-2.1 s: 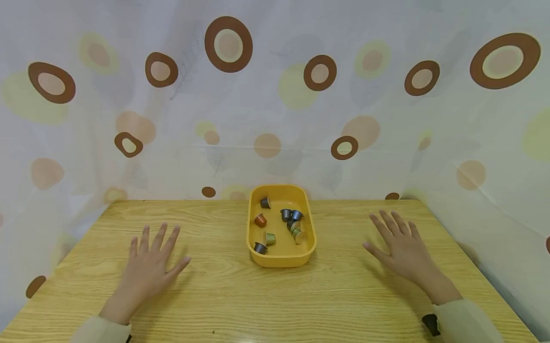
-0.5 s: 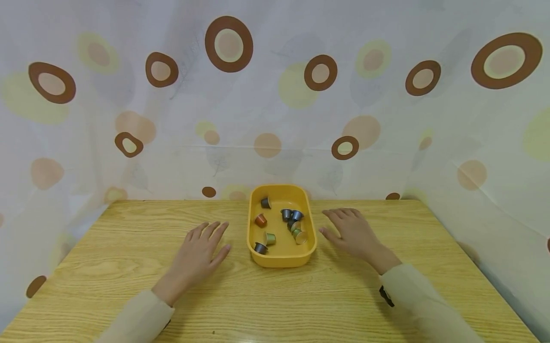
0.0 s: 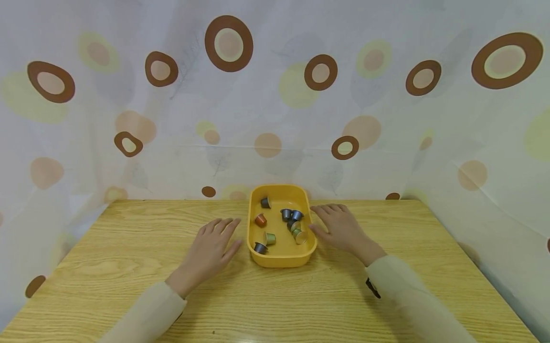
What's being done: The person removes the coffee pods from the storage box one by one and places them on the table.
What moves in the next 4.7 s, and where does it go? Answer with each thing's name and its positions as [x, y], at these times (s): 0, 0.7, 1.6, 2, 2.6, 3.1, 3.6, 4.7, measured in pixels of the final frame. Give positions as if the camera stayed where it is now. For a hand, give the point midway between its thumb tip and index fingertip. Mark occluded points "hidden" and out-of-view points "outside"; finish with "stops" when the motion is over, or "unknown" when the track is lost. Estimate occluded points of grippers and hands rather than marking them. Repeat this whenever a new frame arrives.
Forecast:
yellow plastic storage box: [281, 227] [281, 227] [282, 226] [282, 230] [283, 236] [284, 243] [285, 249] [285, 251]
light green coffee pod: [297, 234] [297, 234] [297, 235] [299, 237] [300, 244] [301, 253] [302, 258] [302, 260]
dark green coffee pod: [292, 226] [292, 226] [292, 226] [293, 229] [294, 234] [296, 241] [296, 246] [296, 248]
left hand: [249, 228] [260, 227] [260, 228] [260, 231] [260, 239] [261, 247] [260, 254] [260, 252]
right hand: [315, 215] [310, 213] [311, 214] [312, 217] [313, 223] [315, 230] [316, 235] [316, 236]

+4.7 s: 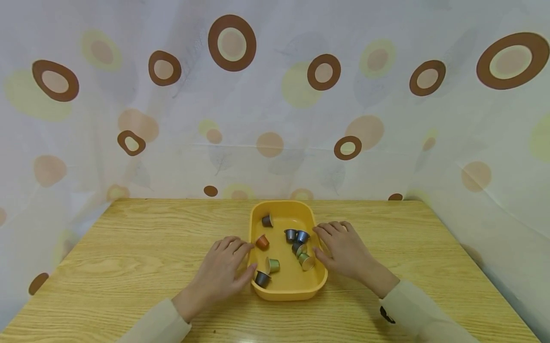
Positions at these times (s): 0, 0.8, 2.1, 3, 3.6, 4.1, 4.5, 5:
left hand: [262, 252] [263, 239] [261, 231] [262, 231] unknown
right hand: [318, 236] [307, 234] [303, 252] [304, 259] [304, 259] [304, 257] [303, 256] [306, 251]

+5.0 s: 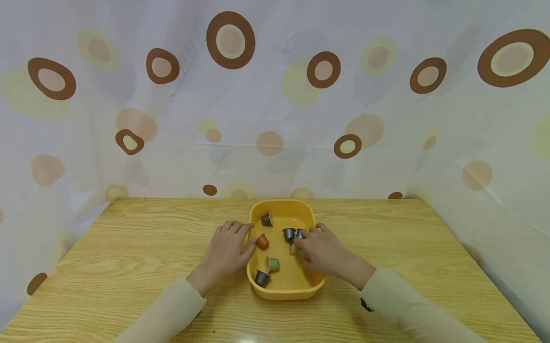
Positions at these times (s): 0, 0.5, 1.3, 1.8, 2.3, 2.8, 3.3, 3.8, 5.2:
light green coffee pod: [302, 253] [301, 248] [311, 228] [327, 223] [336, 228] [338, 231] [337, 233] [335, 232] hidden
right hand: [306, 250] [307, 243] [316, 229] [329, 222] [336, 226] [338, 229] [336, 231] [335, 230] [329, 220]

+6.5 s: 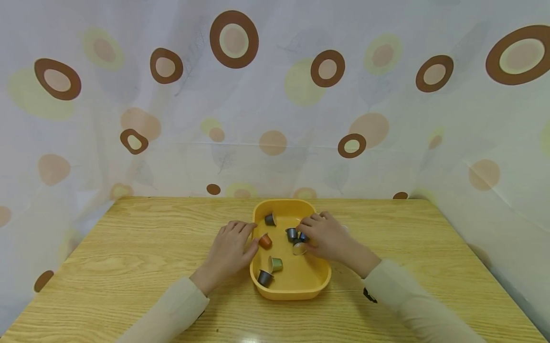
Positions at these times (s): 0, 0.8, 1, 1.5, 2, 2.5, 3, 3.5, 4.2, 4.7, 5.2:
right hand: [304, 236] [303, 242] [302, 243] [300, 245] [303, 243] [301, 242] [298, 243] [296, 244] [296, 243] [296, 242] [301, 239]

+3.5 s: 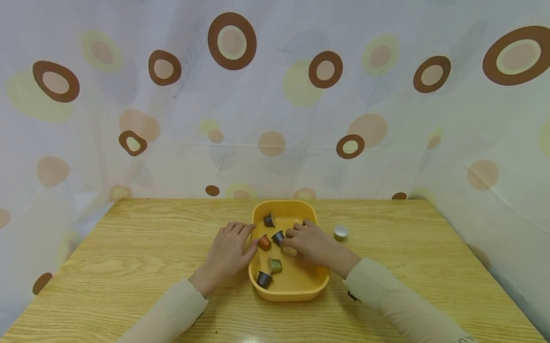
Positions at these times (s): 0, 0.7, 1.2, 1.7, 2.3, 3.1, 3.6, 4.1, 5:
dark green coffee pod: [290, 251] [290, 251] [292, 248] [295, 243] [304, 231] [326, 222] [340, 227] [353, 230] [358, 236]
right hand: [295, 245] [294, 244] [295, 243] [299, 240] [307, 230] [329, 223] [342, 227] [354, 230] [359, 236]

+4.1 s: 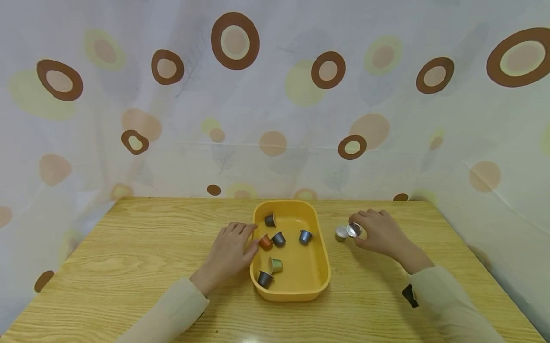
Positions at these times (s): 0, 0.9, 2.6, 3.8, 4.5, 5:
right hand: [356, 231] [361, 236] [359, 228] [331, 224] [313, 225] [308, 230]

